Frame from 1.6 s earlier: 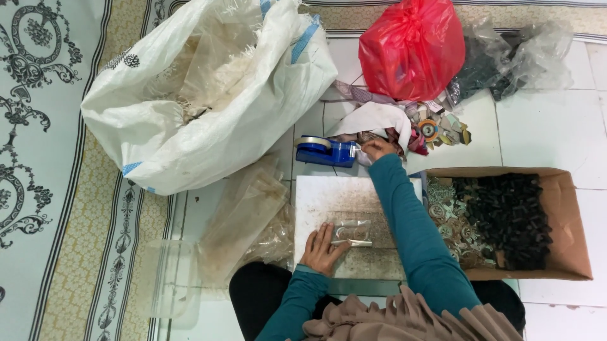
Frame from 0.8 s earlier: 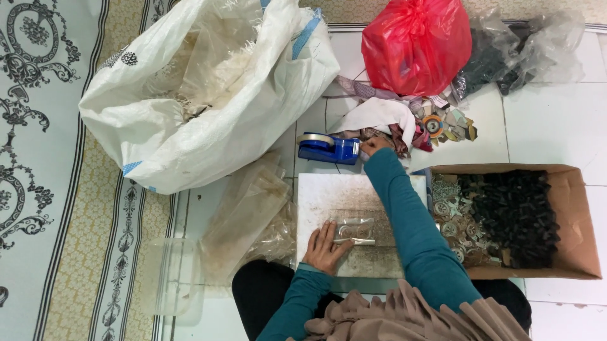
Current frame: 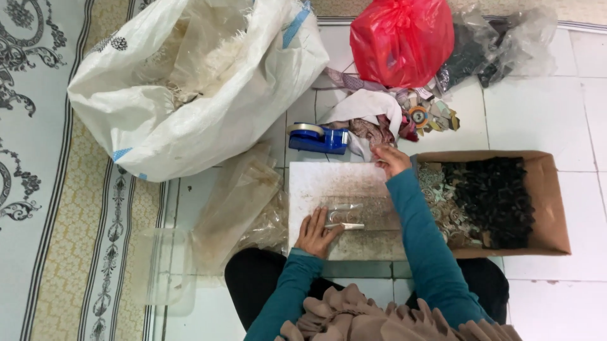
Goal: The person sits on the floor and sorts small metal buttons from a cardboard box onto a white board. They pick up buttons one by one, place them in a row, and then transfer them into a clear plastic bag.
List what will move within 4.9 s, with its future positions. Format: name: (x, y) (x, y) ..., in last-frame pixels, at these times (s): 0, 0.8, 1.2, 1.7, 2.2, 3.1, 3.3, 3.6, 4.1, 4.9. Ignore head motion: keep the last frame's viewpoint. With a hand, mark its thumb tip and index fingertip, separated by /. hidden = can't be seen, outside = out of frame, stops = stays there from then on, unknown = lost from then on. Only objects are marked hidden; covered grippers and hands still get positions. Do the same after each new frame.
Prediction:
small clear packet of buttons: (345, 217) (345, 222) (343, 220) (342, 222) (338, 220) (341, 220) (341, 221) (342, 222) (347, 219) (312, 259)
left hand: (326, 229)/(343, 226) (332, 232)/(344, 226) (331, 233)/(345, 226) (328, 232)/(345, 226) (330, 233)/(339, 229) (331, 231)/(343, 225) (330, 232)/(343, 227) (330, 233)/(342, 227) (331, 231)/(343, 226) (298, 240)/(308, 234)
right hand: (376, 149)/(376, 147) (349, 234)/(347, 216) (355, 223)/(354, 215) (352, 227)/(355, 225) (349, 222)/(355, 218) (352, 219)/(353, 216) (351, 218)/(354, 217) (354, 216)/(357, 210) (353, 203)/(363, 194) (313, 254)/(317, 252)

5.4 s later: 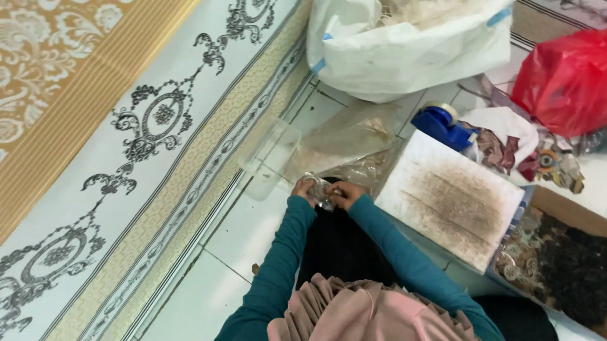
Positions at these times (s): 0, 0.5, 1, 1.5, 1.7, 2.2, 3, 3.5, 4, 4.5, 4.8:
small clear packet of buttons: (320, 191) (263, 161) (261, 158) (257, 155) (263, 156) (274, 164) stops
left hand: (315, 176)/(303, 174) (260, 158)/(254, 148) (262, 167)/(258, 156) (278, 163)/(272, 158) (295, 158)/(287, 148) (438, 230)/(448, 222) (487, 262)/(488, 253) (498, 268)/(494, 260) (428, 191)/(430, 176) (405, 188)/(390, 167) (402, 199)/(387, 178)
right hand: (330, 196)/(329, 188) (283, 177)/(271, 167) (287, 173)/(274, 163) (313, 174)/(307, 166) (337, 179)/(331, 170) (458, 241)/(458, 231) (500, 237)/(509, 233) (506, 246)/(505, 245) (502, 255)/(498, 249) (475, 263)/(488, 258) (481, 277)/(485, 274)

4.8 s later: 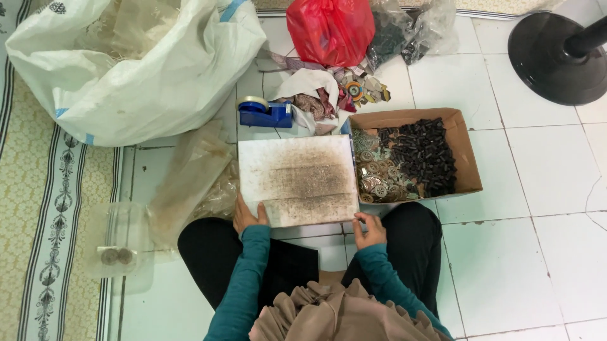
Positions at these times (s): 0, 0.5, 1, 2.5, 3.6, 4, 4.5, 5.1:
round copper button: hidden hidden hidden hidden hidden hidden (370, 180) (277, 185)
left hand: (260, 203)/(239, 193) (361, 191)/(363, 180) (365, 182)/(362, 177) (275, 173)/(271, 172) (371, 169)/(367, 166) (369, 183)/(363, 170) (365, 175)/(361, 166) (282, 183)/(279, 182)
right hand: (355, 220)/(356, 216) (374, 176)/(378, 170) (364, 183)/(366, 178) (282, 168)/(283, 162) (373, 178)/(375, 174) (358, 183)/(362, 177) (368, 174)/(371, 169) (288, 181)/(290, 172)

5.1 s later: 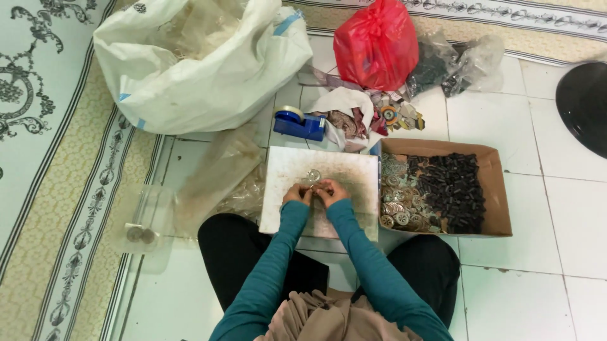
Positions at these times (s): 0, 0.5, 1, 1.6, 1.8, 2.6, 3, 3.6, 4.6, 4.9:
round silver button: hidden hidden hidden hidden hidden hidden (392, 201) (395, 200) (327, 200) (313, 195)
left hand: (312, 190)/(309, 188) (308, 187)/(302, 185) (315, 180)/(312, 179) (385, 207)/(383, 204) (376, 216)/(376, 207) (371, 205)/(371, 202) (385, 204)/(384, 194) (395, 200)/(390, 199) (324, 199)/(320, 202) (311, 195)/(306, 200)
right hand: (317, 189)/(321, 181) (316, 184)/(319, 179) (329, 183)/(331, 179) (386, 207)/(386, 203) (384, 210)/(384, 206) (385, 203)/(388, 202) (400, 198)/(399, 196) (396, 198)/(402, 197) (332, 196)/(334, 194) (318, 194)/(322, 193)

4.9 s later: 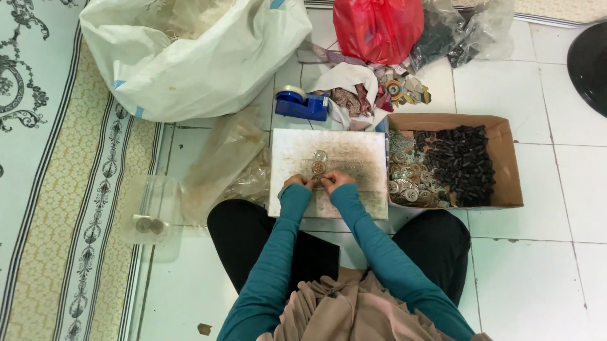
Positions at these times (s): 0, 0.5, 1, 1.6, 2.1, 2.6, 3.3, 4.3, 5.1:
round silver button: hidden hidden hidden hidden (402, 185) (381, 179) (314, 192) (323, 188) (323, 188)
left hand: (314, 180)/(309, 185) (313, 180)/(308, 183) (378, 171)/(376, 167) (385, 185)/(390, 177) (394, 185)/(393, 182) (375, 180)/(373, 180) (313, 193)/(308, 193) (403, 187)/(403, 184) (397, 183)/(394, 183)
right hand: (321, 178)/(326, 176) (322, 177)/(327, 177) (390, 168)/(392, 165) (394, 188)/(393, 180) (399, 184)/(398, 185) (382, 178)/(384, 176) (322, 188)/(326, 187) (413, 181)/(415, 180) (413, 182)/(410, 186)

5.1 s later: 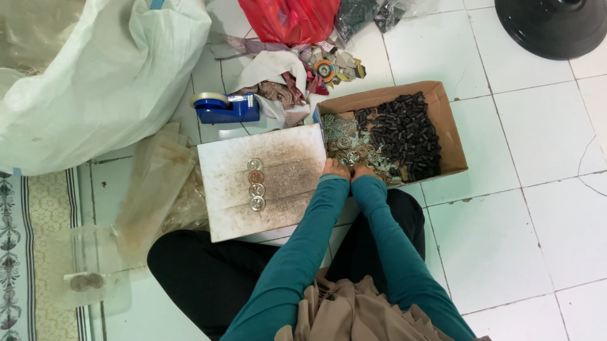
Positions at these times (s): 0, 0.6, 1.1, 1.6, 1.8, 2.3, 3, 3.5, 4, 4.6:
round bronze button: hidden (350, 176) (300, 177) (248, 176) (249, 175) (254, 175) stops
round silver button: hidden hidden hidden hidden hidden hidden hidden (345, 162) (278, 179) (265, 175)
left hand: (343, 173)/(342, 173) (346, 174)/(345, 171) (302, 175)/(298, 174) (255, 176)/(246, 175) (256, 176)/(247, 173) (333, 152)/(332, 148) (344, 174)/(342, 163) (343, 168)/(346, 149) (272, 182)/(270, 181) (257, 177)/(253, 175)
right hand: (353, 175)/(352, 178) (348, 177)/(349, 172) (309, 172)/(313, 166) (267, 165)/(267, 161) (268, 164)/(269, 160) (350, 152)/(353, 150) (347, 168)/(349, 162) (351, 157)/(351, 153) (280, 180)/(280, 175) (264, 174)/(266, 169)

